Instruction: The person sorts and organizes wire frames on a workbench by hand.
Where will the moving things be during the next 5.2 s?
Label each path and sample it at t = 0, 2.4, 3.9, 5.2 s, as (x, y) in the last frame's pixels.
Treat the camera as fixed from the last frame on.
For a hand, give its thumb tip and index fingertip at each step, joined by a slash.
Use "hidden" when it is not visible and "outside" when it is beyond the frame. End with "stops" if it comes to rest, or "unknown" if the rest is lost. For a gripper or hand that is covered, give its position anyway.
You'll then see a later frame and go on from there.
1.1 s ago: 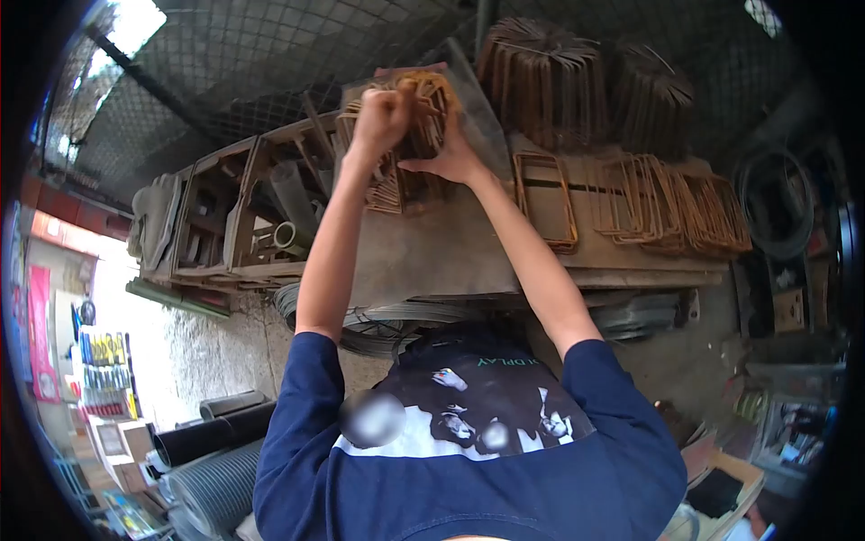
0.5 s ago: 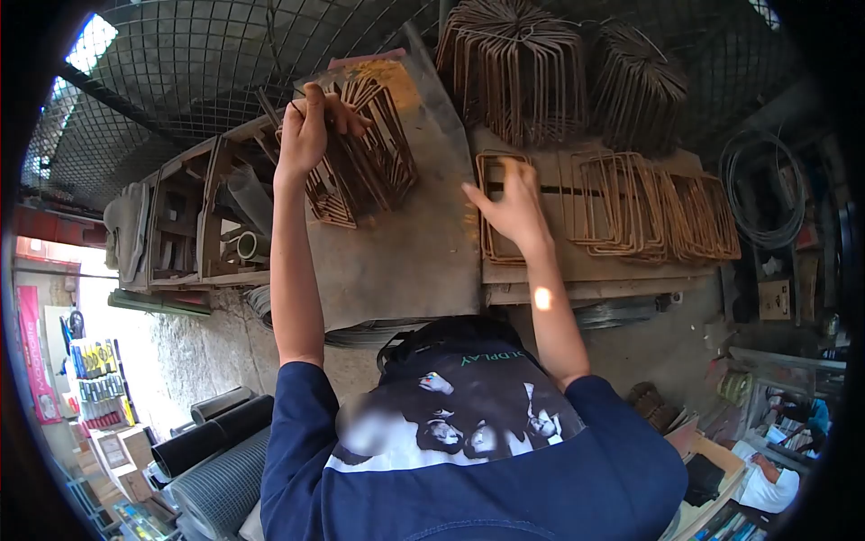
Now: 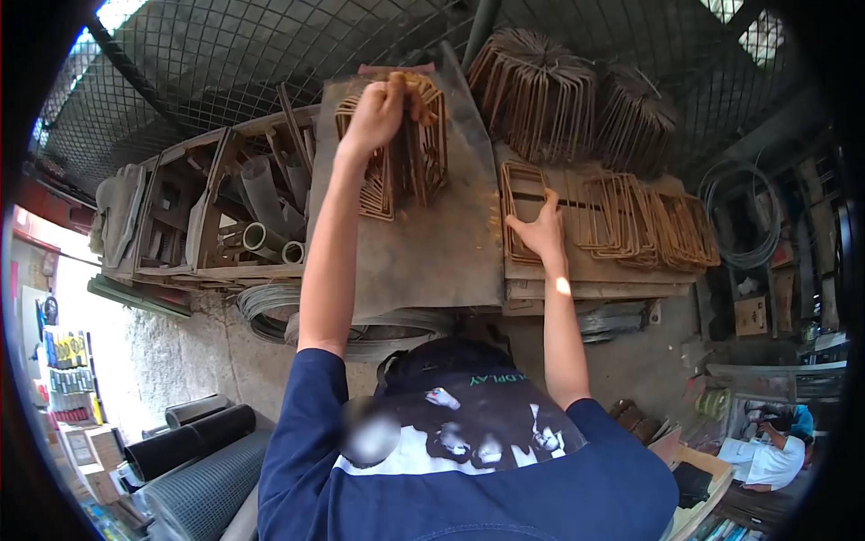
bundle of rusty wire frames on a tie wire: (396, 146) (406, 169) (402, 146) (414, 147)
rusty rectangular wire frame: (527, 212) (529, 211) (451, 109) (447, 143)
left hand: (402, 71)/(413, 112) (417, 62)/(418, 106) (405, 78)/(411, 78) (412, 70)/(421, 110)
right hand: (509, 219)/(552, 191) (517, 220)/(560, 204) (472, 152)/(503, 91) (432, 186)/(471, 139)

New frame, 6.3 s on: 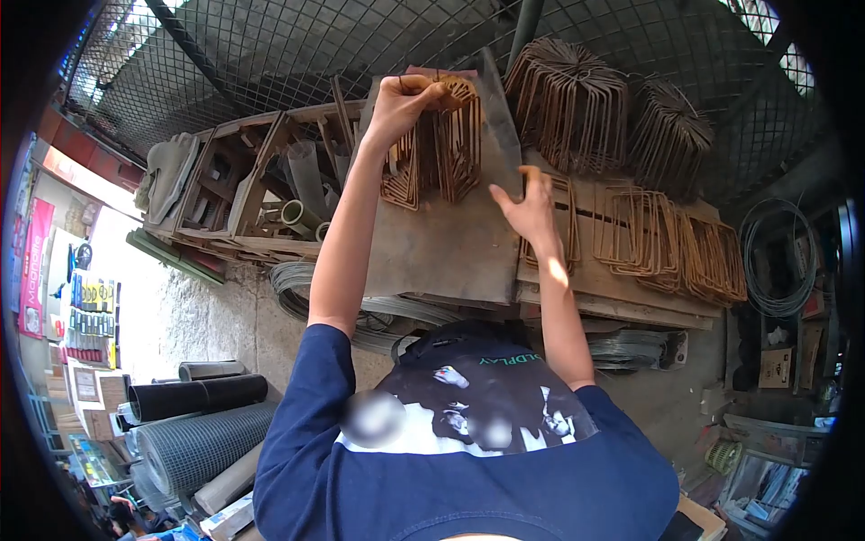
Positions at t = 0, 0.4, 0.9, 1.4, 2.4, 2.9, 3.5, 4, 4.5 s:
rusty rectangular wire frame: (549, 222) (549, 221) (548, 223) (612, 58) (486, 138) (486, 150) (461, 139) hidden hidden
right hand: (494, 191)/(528, 167) (522, 229)/(570, 205) (543, 216)/(589, 200) (596, 97)/(643, 68) (487, 184)/(530, 131) (481, 199)/(524, 151) (446, 182)/(489, 133) (430, 158)/(479, 105) (429, 118)/(444, 88)

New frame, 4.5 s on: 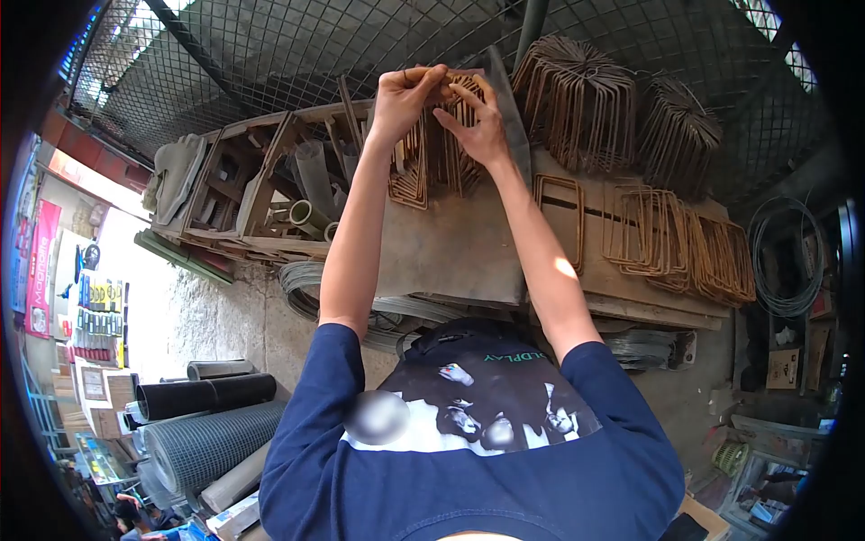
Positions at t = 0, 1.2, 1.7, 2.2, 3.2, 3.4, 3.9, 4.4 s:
bundle of rusty wire frames on a tie wire: (435, 142) (437, 144) (433, 145) (430, 140) (411, 160) (408, 147) (408, 143) (425, 150)
left hand: (438, 69)/(447, 78) (404, 68)/(421, 82) (433, 71)/(442, 81) (442, 67)/(449, 78) (432, 94)/(363, 56) (446, 166)/(367, 134) (436, 144)/(367, 132) (441, 103)/(439, 82)
right hand: (437, 117)/(451, 87) (533, 238)/(578, 210) (426, 148)/(485, 103) (438, 136)/(468, 78) (406, 87)/(418, 76) (396, 74)/(414, 75) (394, 66)/(411, 71) (417, 63)/(431, 60)

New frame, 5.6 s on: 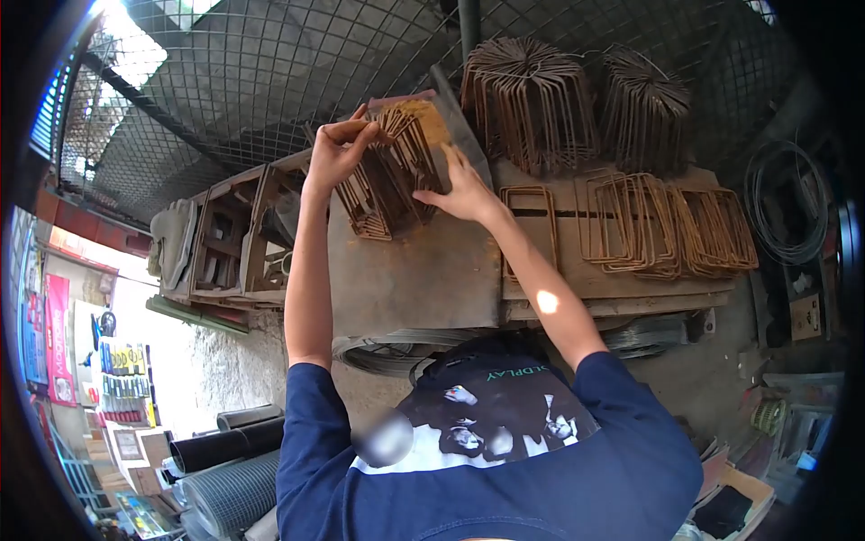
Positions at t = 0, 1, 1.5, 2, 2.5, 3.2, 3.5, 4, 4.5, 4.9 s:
bundle of rusty wire frames on a tie wire: (388, 173) (388, 173) (380, 183) (389, 175) (379, 172) (379, 175) (381, 177) (382, 173) (361, 176) (385, 174)
rusty rectangular wire frame: (530, 234) (530, 234) (525, 229) (510, 124) outside (421, 146) (433, 159) (432, 163) (404, 161) (417, 167)
left hand: (375, 124)/(383, 133) (365, 114)/(377, 123) (369, 112)/(385, 118) (370, 115)/(371, 130) (374, 122)/(374, 133) (378, 117)/(379, 103) (387, 111)/(393, 108) (374, 105)/(395, 124) (335, 110)/(360, 123) (354, 106)/(379, 121)
right hand: (418, 199)/(450, 142) (500, 246)/(541, 214) (510, 238)/(551, 207) (515, 153)/(553, 111) (480, 17)/outside (444, 191)/(459, 120) (451, 202)/(469, 136) (442, 205)/(464, 140) (416, 201)/(426, 139) (423, 210)/(440, 148)

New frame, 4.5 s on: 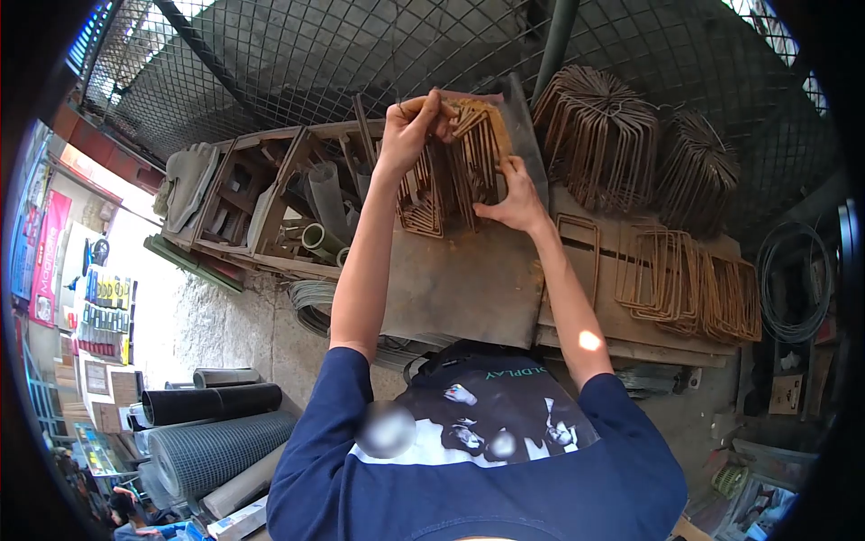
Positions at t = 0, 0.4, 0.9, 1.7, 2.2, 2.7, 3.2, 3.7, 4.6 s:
bundle of rusty wire frames on a tie wire: (443, 170) (461, 174) (458, 175) (457, 180) (454, 179) (465, 187) (450, 214) (441, 222) (441, 253)
left hand: (434, 93)/(454, 115) (458, 96)/(475, 119) (459, 98)/(474, 123) (460, 103)/(474, 125) (458, 108)/(475, 125) (424, 95)/(449, 121) (351, 66)/(376, 113) (337, 57)/(368, 113) (363, 80)/(384, 135)
right hand: (478, 208)/(501, 147) (483, 218)/(513, 160) (469, 202)/(513, 144) (463, 151)/(475, 123) (466, 147)/(483, 119) (460, 132)/(462, 130) (496, 54)/(497, 106) (528, 66)/(523, 128) (504, 97)/(511, 152)

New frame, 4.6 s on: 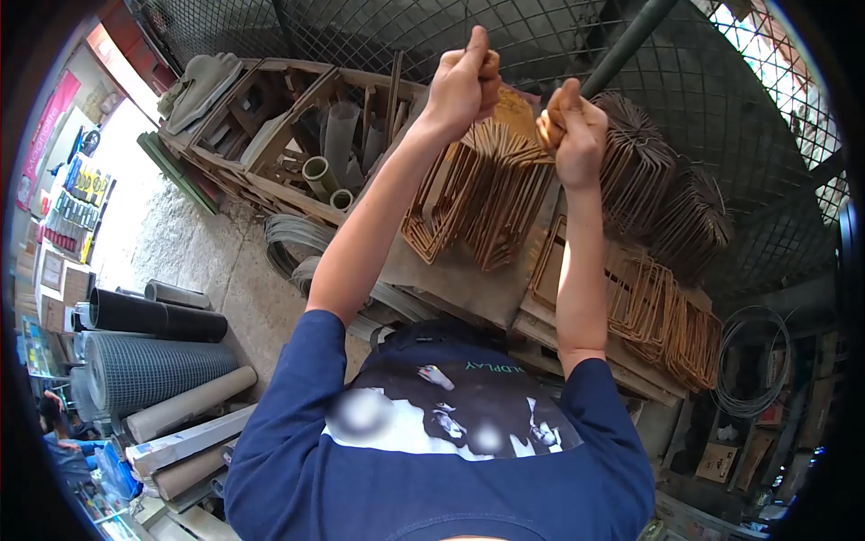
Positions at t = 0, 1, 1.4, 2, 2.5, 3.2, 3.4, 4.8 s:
bundle of rusty wire frames on a tie wire: (480, 193) (494, 139) (502, 141) (474, 153) (483, 153) (477, 149) stops
left hand: (469, 21)/(465, 73) outside/(462, 43) (515, 12)/(501, 48) (505, 89)/(511, 56) (529, 115)/(528, 115) (511, 95)/(512, 106) (504, 95)/(508, 108) (500, 90)/(505, 105)
right hand: (586, 82)/(571, 128) (525, 39)/(517, 77) (535, 42)/(519, 74) (490, 75)/(515, 62) (529, 69)/(549, 72) (467, 165)/(546, 126) (469, 167)/(543, 117) (542, 258)/(589, 254)

